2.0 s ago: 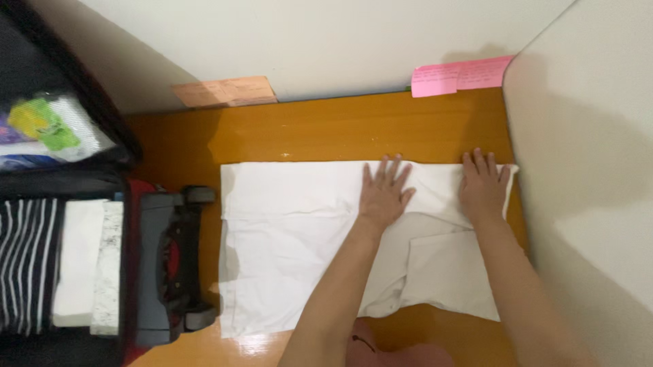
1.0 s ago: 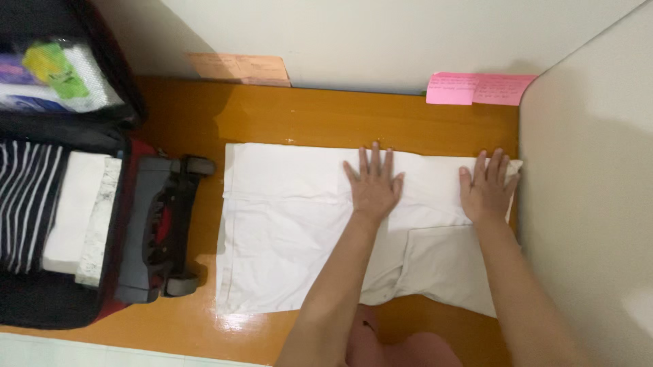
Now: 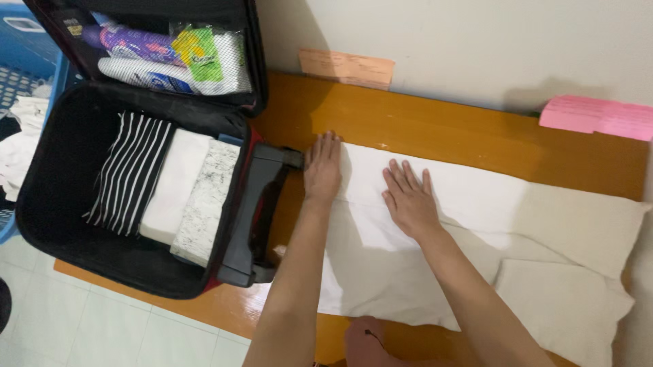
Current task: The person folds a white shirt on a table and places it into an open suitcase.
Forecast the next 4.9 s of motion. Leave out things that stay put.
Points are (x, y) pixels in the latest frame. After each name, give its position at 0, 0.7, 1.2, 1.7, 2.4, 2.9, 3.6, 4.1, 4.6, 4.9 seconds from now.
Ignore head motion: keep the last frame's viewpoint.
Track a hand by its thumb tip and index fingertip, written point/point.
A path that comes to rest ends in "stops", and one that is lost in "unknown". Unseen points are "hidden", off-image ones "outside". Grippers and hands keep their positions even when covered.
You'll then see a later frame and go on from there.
white shirt: (464, 250) (464, 250) (464, 250) (454, 234) (465, 231) (462, 217) (462, 218) (458, 231) (454, 233) (451, 239)
left hand: (331, 159)/(334, 135) (354, 171)/(351, 148) (392, 284)/(398, 252) (397, 299)/(426, 287) (388, 263)/(391, 257) (383, 214)/(378, 209) (378, 223)/(378, 217) (372, 272)/(366, 272) (527, 252)/(531, 243) (541, 240)/(543, 223)
right hand: (385, 193)/(386, 170) (367, 182)/(381, 153) (519, 310)/(543, 285) (575, 343)/(569, 311) (607, 323)/(610, 312) (618, 277)/(621, 279) (622, 293)/(622, 289) (621, 345)/(603, 327) (641, 300)/(622, 285) (636, 245)/(646, 239)

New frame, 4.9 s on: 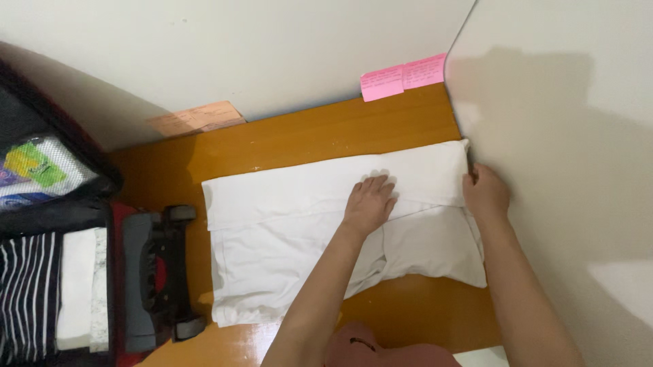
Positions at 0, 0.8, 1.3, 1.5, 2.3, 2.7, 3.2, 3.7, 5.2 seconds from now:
white shirt: (345, 226) (350, 225) (351, 222) (350, 220) (352, 221) (346, 222) (345, 224) (341, 224) (336, 215)
left hand: (393, 202)/(391, 187) (392, 190)/(396, 175) (392, 140)/(389, 132) (395, 154)/(394, 141) (393, 167)/(403, 149) (391, 185)/(389, 158) (264, 182)/(263, 171) (239, 177)/(237, 177) (267, 175)/(270, 168)
right hand: (466, 175)/(475, 166) (459, 172)/(460, 176) (467, 135)/(467, 126) (470, 134)/(470, 124) (464, 139)/(461, 134) (460, 141)/(474, 126) (349, 163)/(347, 159) (350, 159)/(348, 156) (322, 172)/(317, 155)

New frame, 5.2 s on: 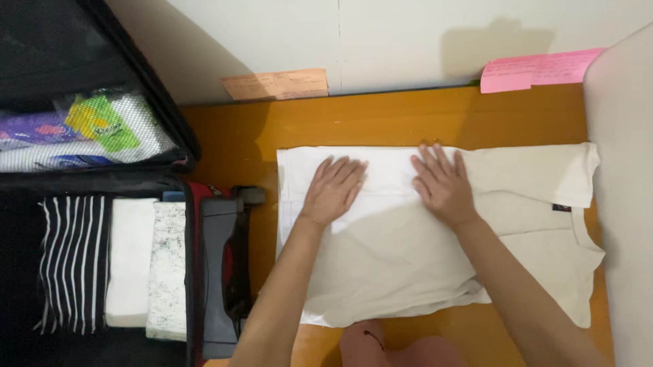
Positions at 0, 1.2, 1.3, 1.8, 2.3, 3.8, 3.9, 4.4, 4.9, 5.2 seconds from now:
white shirt: (437, 230) (436, 227) (433, 228) (431, 233) (434, 230) (436, 216) (435, 215) (439, 212) (454, 225) (458, 234)
left hand: (360, 175)/(361, 165) (431, 178)/(420, 148) (414, 183)/(394, 152) (336, 181)/(310, 155) (492, 310)/(500, 279) (485, 213)/(469, 222) (488, 212)/(469, 220) (503, 211)/(493, 210) (507, 255)/(507, 235) (453, 280)/(455, 257)
right hand: (420, 178)/(419, 157) (469, 158)/(483, 135) (468, 156)/(483, 134) (526, 175)/(555, 156) (547, 314)/(565, 278) (589, 210)/(586, 224) (589, 211)/(586, 226) (602, 223)/(600, 229) (588, 227)/(607, 221) (482, 268)/(477, 251)

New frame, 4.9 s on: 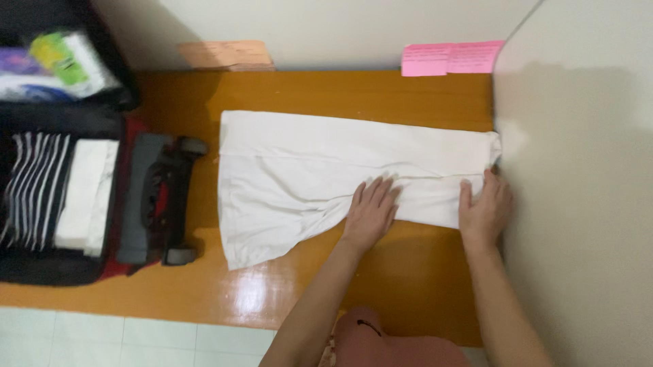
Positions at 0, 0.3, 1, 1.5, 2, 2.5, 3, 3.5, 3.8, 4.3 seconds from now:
white shirt: (352, 177) (351, 182) (342, 176) (334, 171) (330, 166) (332, 166) stops
left hand: (393, 204)/(393, 185) (348, 226)/(348, 203) (219, 193)/(218, 187) (211, 182)/(209, 183) (210, 182)/(209, 189) (201, 182)/(203, 184) (210, 174)/(212, 174) (207, 174)/(210, 176) (204, 172)/(205, 177) (204, 175)/(207, 180)
right hand: (465, 182)/(482, 177) (370, 213)/(364, 198) (324, 189)/(327, 182) (303, 174)/(307, 174) (303, 169)/(308, 159) (315, 188)/(330, 161) (311, 208)/(309, 203) (335, 208)/(335, 204) (340, 218)/(339, 217) (332, 215)/(330, 209)

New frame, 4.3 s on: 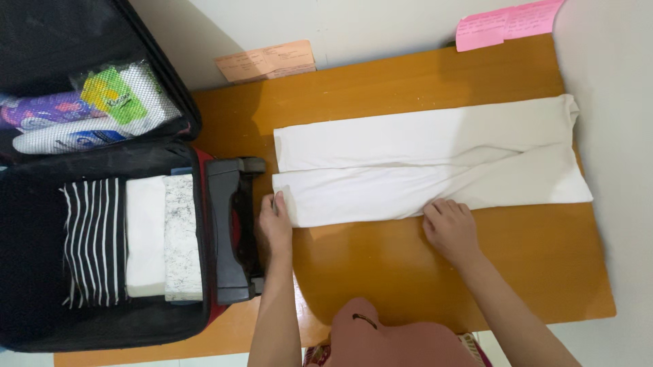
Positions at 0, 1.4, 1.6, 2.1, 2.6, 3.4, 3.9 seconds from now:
white shirt: (428, 165) (433, 166) (435, 168) (439, 170) (440, 171) (430, 176) (445, 179)
left hand: (279, 193)/(278, 198) (324, 190)/(318, 176) (331, 211)/(320, 187) (350, 225)/(341, 200) (446, 202)/(443, 181) (489, 215)/(487, 189) (454, 219)/(451, 195)
right hand: (430, 215)/(429, 210) (422, 224)/(424, 217) (443, 225)/(442, 211) (464, 221)/(467, 218) (499, 207)/(507, 181) (574, 179)/(581, 186) (501, 206)/(509, 177)

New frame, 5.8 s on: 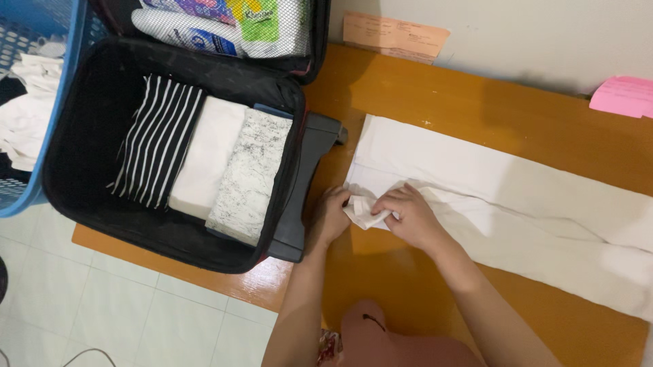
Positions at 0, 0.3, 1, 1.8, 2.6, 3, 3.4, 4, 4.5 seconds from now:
white shirt: (500, 214) (497, 212) (508, 214) (513, 217) (513, 210) (557, 222) (552, 226) (563, 232) (573, 234)
left hand: (358, 207)/(357, 194) (358, 201)/(349, 190) (356, 188)/(343, 189) (374, 175)/(354, 154) (370, 180)/(354, 175) (469, 240)/(477, 211) (460, 260)/(453, 233) (496, 255)/(493, 249) (480, 237)/(470, 208)
right hand: (390, 217)/(379, 215) (376, 175)/(378, 170) (403, 209)/(412, 181) (420, 226)/(436, 197) (379, 131)/(374, 119) (509, 154)/(499, 144) (472, 171)/(473, 168) (498, 163)/(495, 167) (511, 221)/(513, 206)

